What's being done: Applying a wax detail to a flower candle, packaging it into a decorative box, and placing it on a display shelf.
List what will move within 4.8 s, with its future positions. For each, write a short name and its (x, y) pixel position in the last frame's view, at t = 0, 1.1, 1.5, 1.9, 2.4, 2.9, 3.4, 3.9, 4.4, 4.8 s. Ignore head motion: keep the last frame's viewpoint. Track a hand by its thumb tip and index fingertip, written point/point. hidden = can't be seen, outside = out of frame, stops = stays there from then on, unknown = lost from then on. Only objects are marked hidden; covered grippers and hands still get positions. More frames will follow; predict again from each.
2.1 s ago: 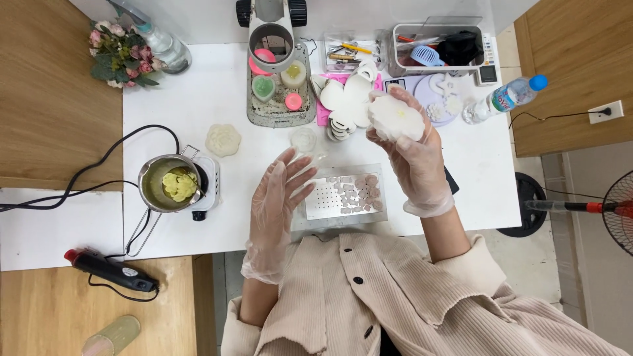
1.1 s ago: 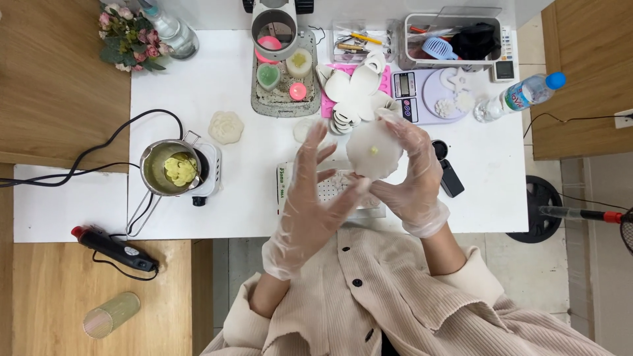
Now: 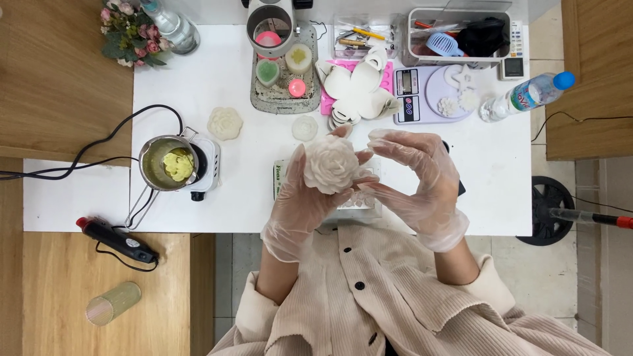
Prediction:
white flower candle: (330, 164) (344, 175) (347, 174) (347, 166) (351, 184) (399, 167) (461, 143) (438, 119) (419, 125) (420, 143)
left hand: (293, 143)/(343, 129) (313, 159)/(366, 144) (319, 153)/(366, 153) (314, 146)/(366, 142) (334, 166)/(364, 160) (321, 172)/(361, 173) (311, 191)/(344, 185) (349, 193)/(321, 165) (426, 180)/(392, 121) (428, 194)/(370, 120)
right hand: (357, 187)/(380, 140) (359, 190)/(365, 163) (360, 182)/(366, 163) (345, 209)/(356, 125) (343, 220)/(339, 148) (391, 200)/(384, 137) (512, 150)/(438, 129) (479, 109)/(414, 111) (459, 116)/(394, 120) (437, 171)/(407, 105)

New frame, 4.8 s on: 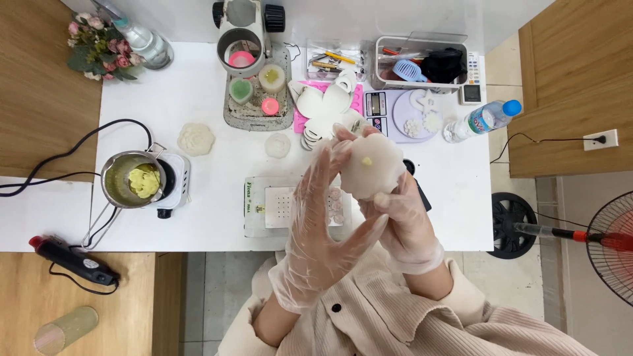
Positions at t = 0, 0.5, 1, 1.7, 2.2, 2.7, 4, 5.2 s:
white flower candle: (371, 166) (337, 195) (315, 181) (277, 196) (363, 197) (400, 172) (391, 194) (398, 191)
left hand: (380, 214)/(321, 145) (324, 238)/(278, 167) (245, 231)/(246, 205) (202, 279)/(205, 262) (30, 291)/(103, 250) unknown
right hand: (383, 193)/(362, 129) (312, 229)/(350, 151) (302, 201)/(323, 153) (266, 217)/(274, 169) (339, 208)/(376, 173) (377, 183)/(418, 150) (384, 210)/(389, 179) (392, 206)/(401, 177)

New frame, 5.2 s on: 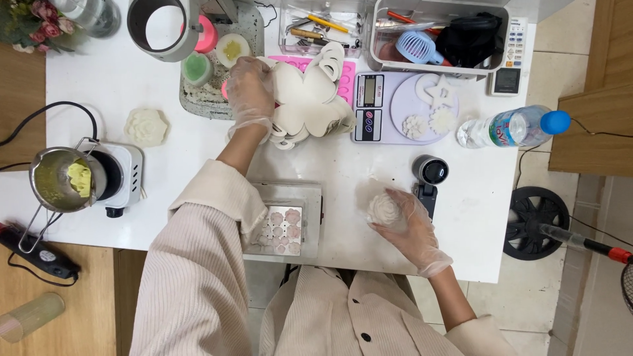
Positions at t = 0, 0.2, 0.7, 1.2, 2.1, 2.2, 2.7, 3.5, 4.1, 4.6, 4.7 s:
white flower candle: (384, 209) (383, 208) (371, 203) (369, 202) (383, 216) (389, 220) (398, 217) (402, 221) (428, 222) (457, 204) (459, 209)
green and white leaf-print folding box: (307, 99) (311, 100) (307, 94) (308, 97) (310, 100) (311, 99) (272, 31) (302, 87) (343, 165) (375, 182) (377, 185)
left hand: (269, 81)/(267, 72) (274, 84)/(268, 74) (264, 90)/(265, 70) (273, 93)/(267, 88) (280, 86)/(273, 81) (279, 75)/(271, 72) (239, 40)/(238, 42) (259, 79)/(252, 52) (283, 162)/(283, 142) (321, 171)/(320, 153) (324, 175)/(324, 163)
right hand: (373, 227)/(390, 191) (370, 227)/(386, 189) (360, 223)/(375, 182) (358, 223)/(371, 181) (365, 238)/(389, 192) (369, 241)/(394, 195) (379, 241)/(408, 190) (382, 245)/(409, 196) (436, 239)/(408, 195) (496, 207)/(450, 184) (503, 211)/(454, 186)

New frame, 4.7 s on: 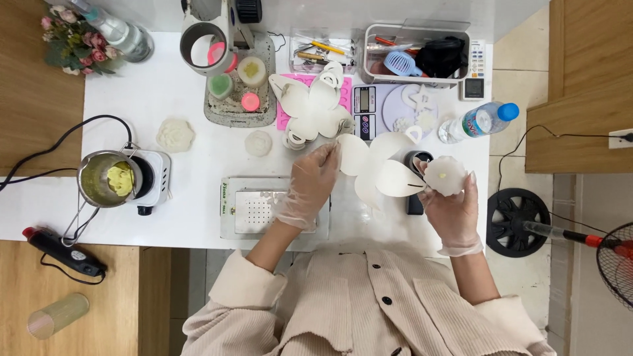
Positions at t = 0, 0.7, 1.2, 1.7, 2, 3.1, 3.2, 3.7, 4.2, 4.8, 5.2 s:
white flower candle: (445, 175) (465, 188) (485, 198) (521, 203) (570, 226) (555, 232) (536, 232) (562, 214) (508, 196) (477, 200) (468, 214)
green and white leaf-print folding box: (378, 165) (389, 179) (393, 189) (390, 207) (414, 189) (353, 175) (319, 158) (375, 138) (394, 140) (400, 195) (402, 181)
left hand: (337, 152)/(336, 145) (329, 171)/(324, 161) (331, 167)/(339, 169) (340, 172)/(339, 161) (358, 172)/(345, 162) (377, 205)/(387, 195) (380, 205)/(389, 198) (414, 186)/(420, 175) (395, 185)/(388, 175) (420, 227)/(427, 217) (398, 248)/(423, 240)
right hand: (477, 171)/(440, 159) (501, 188)/(452, 173) (531, 201)/(476, 189) (576, 213)/(504, 201) outside/(538, 222) (625, 253)/(515, 224) (611, 253)/(526, 231) (621, 235)/(525, 211) (560, 201)/(501, 191) (521, 198)/(464, 187) (506, 204)/(456, 196)

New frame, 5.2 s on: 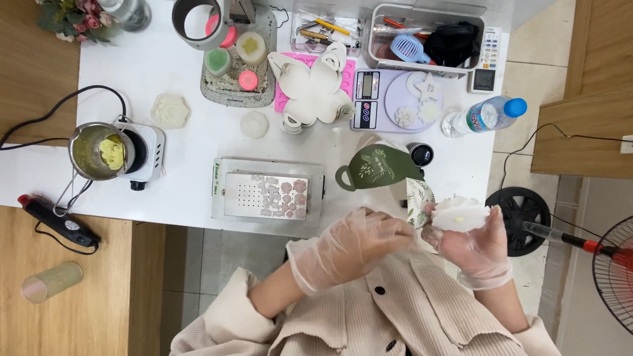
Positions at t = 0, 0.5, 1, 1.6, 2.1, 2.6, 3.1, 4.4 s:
white flower candle: (460, 215) (484, 214) (486, 216) (478, 207) (383, 121) (374, 118) (366, 115) (364, 191)
green and white leaf-print folding box: (391, 178) (420, 171) (421, 169) (416, 163) (375, 86) (293, 90) (300, 99) (300, 99)
green and white leaf-print folding box: (313, 87) (313, 87) (316, 75) (308, 67) (169, 144) (138, 321) (243, 353) (363, 205)
left hand: (382, 245)/(407, 240) (299, 92)/(289, 77) (281, 69)/(278, 61) (274, 63)/(270, 57) (143, 115)/(135, 106) (87, 282)/(88, 277) (239, 227)/(236, 221) (345, 198)/(340, 194)
right hand: (500, 208)/(450, 195) (525, 212)/(469, 194) (527, 211)/(466, 195) (516, 200)/(464, 186) (390, 127)/(383, 114) (322, 132)/(318, 94) (359, 133)/(373, 100) (359, 205)/(366, 175)

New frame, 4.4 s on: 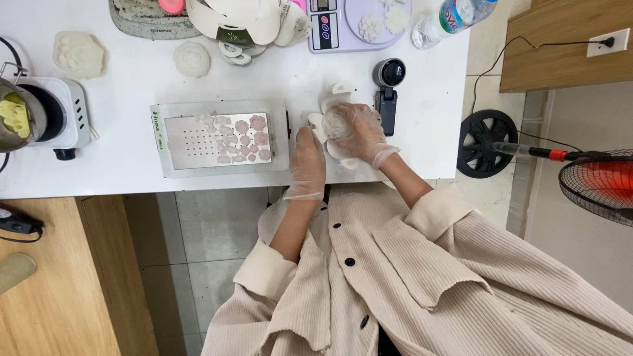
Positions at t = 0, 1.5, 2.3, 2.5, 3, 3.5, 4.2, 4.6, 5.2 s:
green and white leaf-print folding box: (334, 131) (343, 126) (345, 121) (346, 121) (345, 124) (341, 125) (339, 126) (341, 124) (344, 123)
left hand: (316, 136)/(310, 132) (329, 112)/(317, 89) (335, 130)/(341, 110) (334, 133)/(340, 114) (340, 129)/(340, 123) (323, 133)/(309, 111) (326, 138)/(315, 118) (331, 131)/(324, 114) (337, 134)/(333, 108)
right hand: (332, 142)/(336, 107) (365, 162)/(357, 141) (350, 129)/(351, 123) (350, 129)/(352, 122) (351, 133)/(351, 125) (349, 130)/(349, 124) (349, 129)/(350, 123) (350, 126)/(352, 120) (351, 126)/(353, 119)

